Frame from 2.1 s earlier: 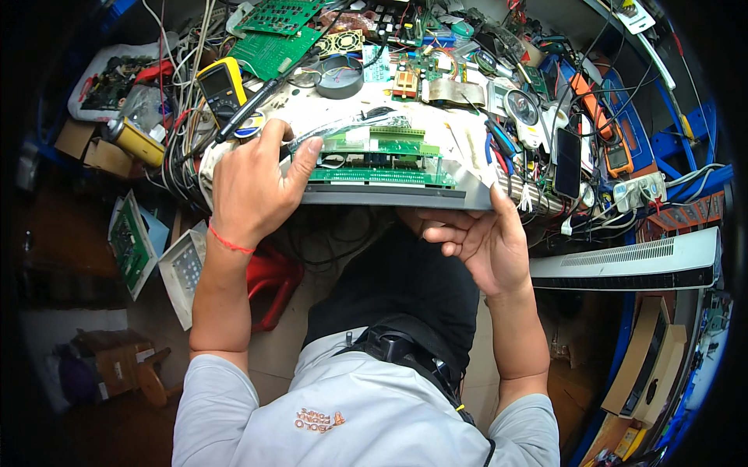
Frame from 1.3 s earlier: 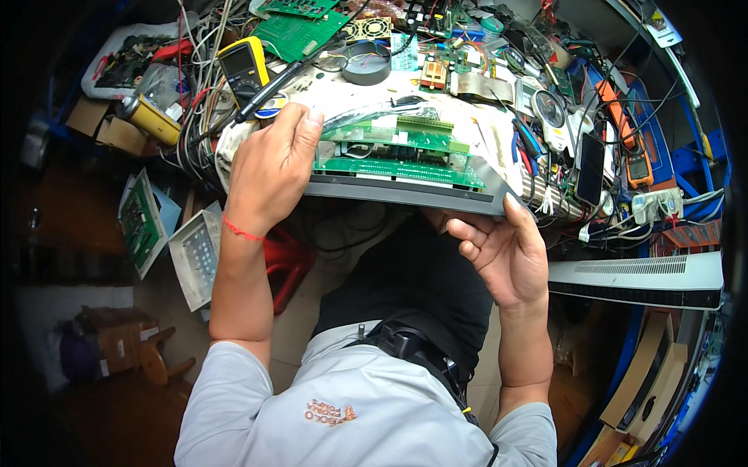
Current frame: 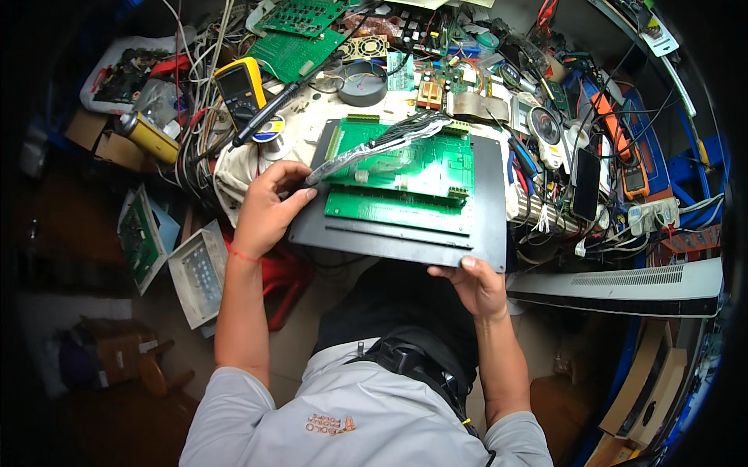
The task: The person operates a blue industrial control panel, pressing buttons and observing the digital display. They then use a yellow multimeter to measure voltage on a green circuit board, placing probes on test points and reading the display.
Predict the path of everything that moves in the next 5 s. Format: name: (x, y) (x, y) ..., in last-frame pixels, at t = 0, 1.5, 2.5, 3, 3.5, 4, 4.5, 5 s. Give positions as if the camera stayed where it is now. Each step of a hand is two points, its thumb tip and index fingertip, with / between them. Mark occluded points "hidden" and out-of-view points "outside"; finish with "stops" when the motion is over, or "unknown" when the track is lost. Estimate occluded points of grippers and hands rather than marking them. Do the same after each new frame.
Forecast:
grey control panel with green circuit boards: (400, 187) (391, 168) stops
yellow multimeter: (243, 93) (243, 93) (243, 93) (233, 98) (229, 106) (210, 118) (225, 211) (592, 282)
black soldering iron: (269, 110) (297, 95) (331, 105) stops
solder spool with yellow and blue label: (268, 128) hidden (270, 130) (295, 100) stops
left hand: (313, 193)/(313, 174) (280, 125)/(266, 122) (284, 134)/(260, 116) (305, 108)/(287, 87) (239, 102)/(226, 111) (202, 125)/(208, 122) (290, 288)/(219, 235) (289, 224)/(290, 211)
right hand: (468, 259)/(451, 226) (462, 233)/(446, 230) (464, 234)/(453, 228) (461, 238)/(446, 228) (459, 239)/(445, 228) (458, 249)/(442, 233) (347, 347)/(334, 247) (609, 311)/(600, 214)

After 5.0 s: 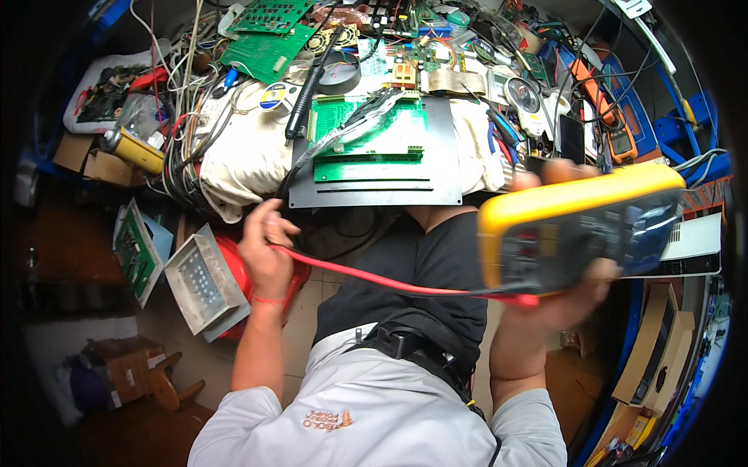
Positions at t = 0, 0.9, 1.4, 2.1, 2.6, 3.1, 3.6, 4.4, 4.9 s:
yellow multimeter: (579, 231) (593, 246) (479, 229) (199, 141) (232, 89) (237, 103) stops
left hand: (276, 216)/(276, 203) (79, 278)/(105, 256) (336, 309)/(354, 286) (237, 187)/(236, 167) (242, 125)/(243, 115) (245, 138)/(246, 133) (239, 91)/(227, 88) (234, 96)/(224, 93) (248, 129)/(242, 115)
right hand: (605, 266)/(583, 168) (597, 265)/(581, 227) (490, 255)/(452, 217) (372, 227)/(369, 175) (416, 238)/(407, 205) (412, 251)/(398, 226) (418, 254)/(404, 230) (429, 257)/(416, 234) (429, 257)/(415, 237)

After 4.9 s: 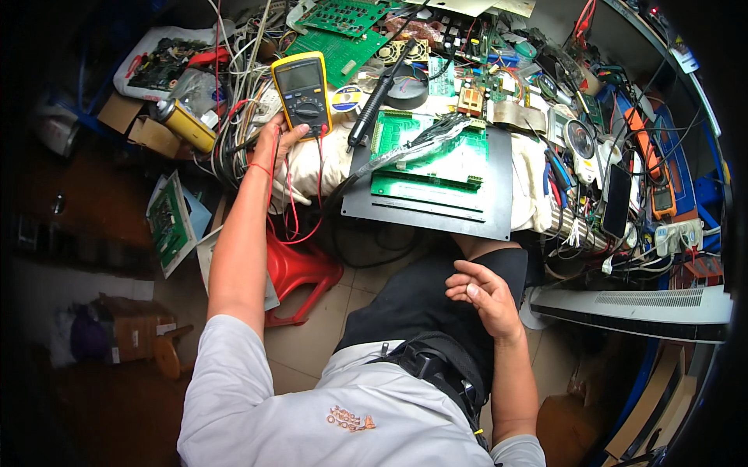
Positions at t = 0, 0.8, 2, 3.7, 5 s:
red test probe with lead: hidden hidden hidden (517, 309) (541, 211)
black test probe with lead: hidden hidden hidden (507, 289) (310, 187)
left hand: (307, 126)/(303, 111) (308, 103)/(307, 122) (341, 327)/(335, 352) (322, 279)/(323, 279) (324, 173)/(323, 166)
right hand: (468, 286)/(457, 264) (470, 286)/(459, 264) (374, 405)/(349, 351) (531, 333)/(512, 273) (529, 225)/(533, 213)

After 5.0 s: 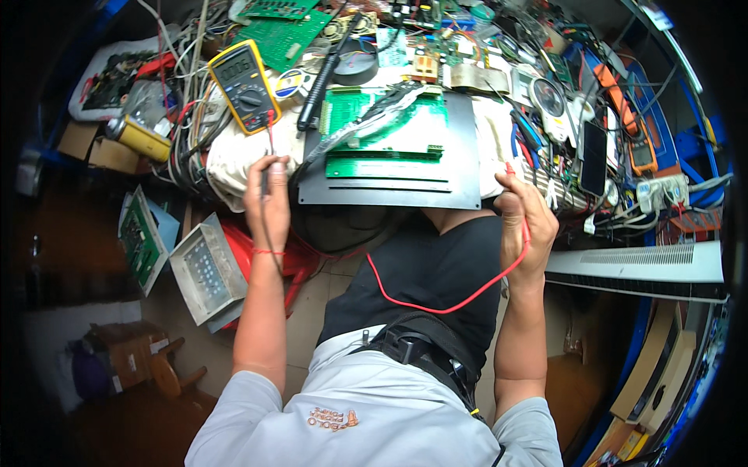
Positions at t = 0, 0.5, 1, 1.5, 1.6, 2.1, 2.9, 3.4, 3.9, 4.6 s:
grey control panel with green circuit boards: (389, 146) (385, 146) (387, 147) (387, 146) (387, 145) (388, 142) (384, 113) (382, 115) (384, 100) (386, 112)
red test probe with lead: (511, 175) (458, 199) (461, 197) (468, 190) (469, 188) (474, 185) (507, 126) (507, 129) (513, 114) (511, 127)
black test probe with lead: (265, 180) (275, 169) (271, 118) (278, 149) (276, 150) (276, 149) (267, 118) (270, 120) (267, 119) (264, 153)
plastic-wrapped cable bundle: (356, 126) (331, 114) (331, 75) (341, 97) (342, 99) (343, 94) (341, 63) stops
left hand: (278, 164)/(276, 156) (294, 154)/(284, 145) (289, 106)/(276, 102) (294, 134)/(280, 130) (294, 138)/(280, 134) (294, 136)/(281, 131) (290, 104)/(279, 99) (291, 104)/(282, 102) (288, 101)/(279, 100) (278, 145)/(264, 133)
right hand: (498, 192)/(502, 178) (445, 218)/(446, 209) (449, 215)/(448, 205) (461, 208)/(454, 199) (463, 207)/(455, 198) (468, 202)/(461, 195) (489, 149)/(486, 140) (489, 151)/(485, 143) (489, 135)/(488, 126) (491, 150)/(487, 142)

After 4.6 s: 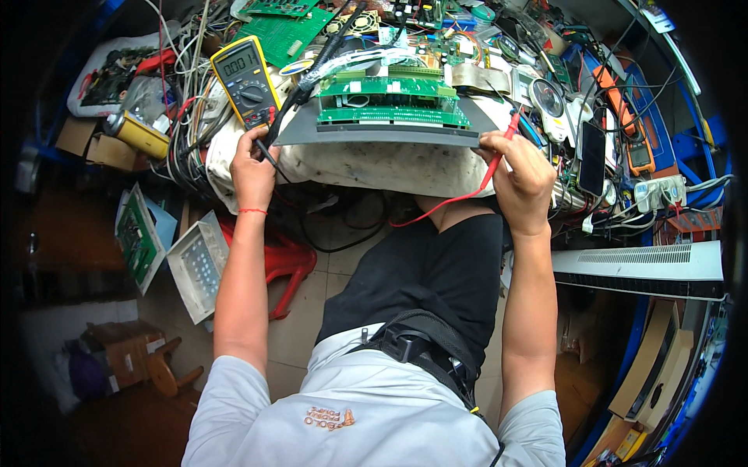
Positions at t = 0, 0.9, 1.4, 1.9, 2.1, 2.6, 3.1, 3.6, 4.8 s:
grey control panel with green circuit boards: (388, 110) (392, 138) (393, 140) (394, 144) (393, 143) (395, 145) (385, 154) (393, 156) (420, 146)
red test probe with lead: (512, 126) (492, 175) (492, 177) (488, 183) (487, 184) (503, 208) (501, 213) (514, 224) (522, 222)
black test probe with lead: (264, 151) (269, 164) (268, 160) (268, 166) (272, 173) (289, 197) (280, 203) (286, 206) (293, 175)
plastic-wrapped cable bundle: (340, 62) (338, 89) (337, 84) (338, 93) (344, 104) (375, 107) stops
left hand: (278, 143)/(264, 130) (282, 158)/(269, 147) (279, 150)/(265, 140) (280, 158)/(266, 148) (286, 167)/(273, 154) (304, 183)/(296, 179) (295, 191)/(282, 188) (300, 194)/(289, 192) (305, 157)/(301, 161)
right hand: (492, 149)/(489, 141) (478, 192)/(476, 181) (479, 195)/(474, 184) (470, 201)/(470, 191) (468, 202)/(468, 192) (486, 195)/(496, 187) (477, 207)/(486, 205) (487, 220)/(496, 222) (509, 208)/(515, 204)

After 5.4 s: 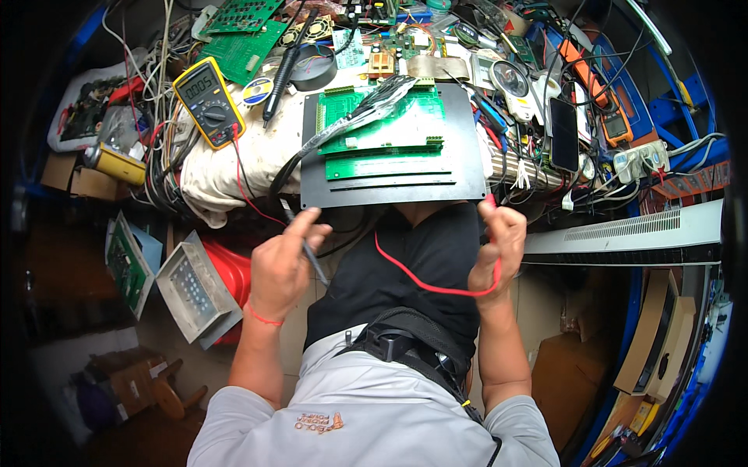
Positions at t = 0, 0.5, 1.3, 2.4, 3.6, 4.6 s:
red test probe with lead: (491, 205) (462, 247) (458, 258) (449, 259) (445, 253) (434, 268)
black test probe with lead: (304, 243) (457, 230) (467, 255) (445, 264) (440, 257) (415, 271)
plastic-wrapped cable bundle: (340, 126) (340, 126) (331, 57) (325, 80) (328, 95) (332, 115)
left hand: (316, 236)/(316, 210) (355, 211)/(353, 181) (285, 81)/(273, 76) (279, 112)/(272, 104) (284, 134)/(274, 127) (357, 242)/(354, 223)
right hand: (482, 246)/(487, 201) (435, 285)/(441, 262) (444, 260)/(447, 252) (430, 260)/(434, 251) (424, 256)/(428, 247) (400, 280)/(396, 256)

